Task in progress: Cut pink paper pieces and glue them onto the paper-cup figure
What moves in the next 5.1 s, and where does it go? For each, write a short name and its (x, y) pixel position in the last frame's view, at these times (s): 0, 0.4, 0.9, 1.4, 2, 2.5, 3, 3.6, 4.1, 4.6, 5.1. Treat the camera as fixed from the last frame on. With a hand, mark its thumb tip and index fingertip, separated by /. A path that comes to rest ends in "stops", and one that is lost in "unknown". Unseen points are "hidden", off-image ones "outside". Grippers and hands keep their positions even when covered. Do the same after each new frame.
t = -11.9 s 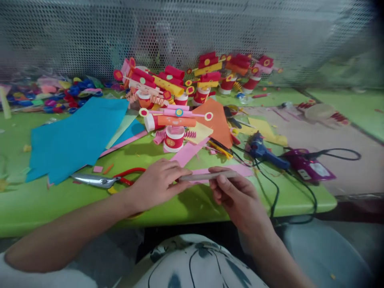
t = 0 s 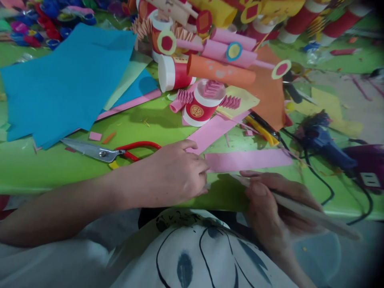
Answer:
grey-white marker pen: (300, 209) (368, 232) (340, 207) (302, 194) (282, 185) (280, 185) (278, 186) (278, 185) (278, 183) (282, 185) (284, 185)
right hand: (247, 181)/(254, 180) (304, 188)/(302, 189) (288, 187)/(291, 185) (260, 177)/(261, 178) (242, 172)/(242, 171) (242, 172)/(242, 170) (241, 172)/(241, 170) (241, 172)/(241, 171) (241, 170)/(241, 170) (243, 170)/(243, 170) (246, 171)/(246, 171)

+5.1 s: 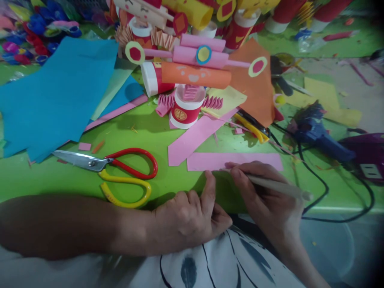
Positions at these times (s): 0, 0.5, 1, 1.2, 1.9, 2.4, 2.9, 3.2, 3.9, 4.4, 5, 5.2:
grey-white marker pen: (269, 184) (270, 183) (270, 183) (269, 182) (270, 183) (271, 184) (272, 185) (272, 185) (273, 187) (274, 188) (276, 188) (278, 188)

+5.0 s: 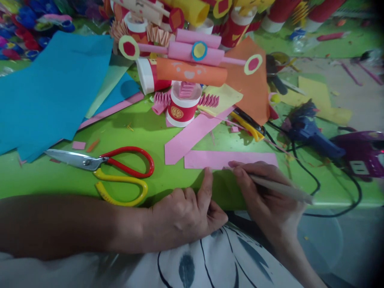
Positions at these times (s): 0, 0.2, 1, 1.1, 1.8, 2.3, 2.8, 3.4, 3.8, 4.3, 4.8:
grey-white marker pen: (270, 185) (272, 185) (276, 186) (277, 186) (277, 186) (283, 185) (275, 184) (279, 184) (281, 185) (327, 182) (338, 173)
left hand: (203, 199)/(204, 205) (204, 200)/(204, 204) (204, 198)/(204, 205) (204, 198)/(204, 204) (204, 199)/(204, 205) (204, 200)/(205, 205) (205, 200)/(204, 206) (205, 201)/(204, 205) (204, 201)/(204, 205) (203, 201)/(203, 206) (199, 217)/(184, 206)
right hand: (234, 170)/(234, 168) (235, 171)/(236, 169) (237, 171)/(239, 170) (237, 171)/(239, 171) (239, 171)/(240, 169) (242, 169)/(243, 167) (237, 169)/(237, 167) (241, 169)/(240, 167) (242, 169)/(241, 167) (304, 162)/(302, 169) (324, 159)/(301, 161)

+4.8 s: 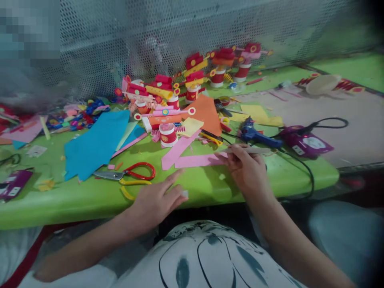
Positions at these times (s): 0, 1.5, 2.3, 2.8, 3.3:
grey-white marker pen: (247, 150) (286, 181) (267, 181) (253, 135) (243, 103)
small translucent pen cap: (185, 194) (275, 191) (256, 189) hidden hidden
left hand: (184, 193)/(177, 193) (286, 200)/(270, 197) (265, 193)/(246, 197) (232, 185)/(228, 180) (224, 192)/(224, 190)
right hand: (231, 144)/(235, 150) (382, 180)/(294, 183) (306, 172)/(267, 169) (311, 121)/(300, 122) (258, 131)/(253, 135)

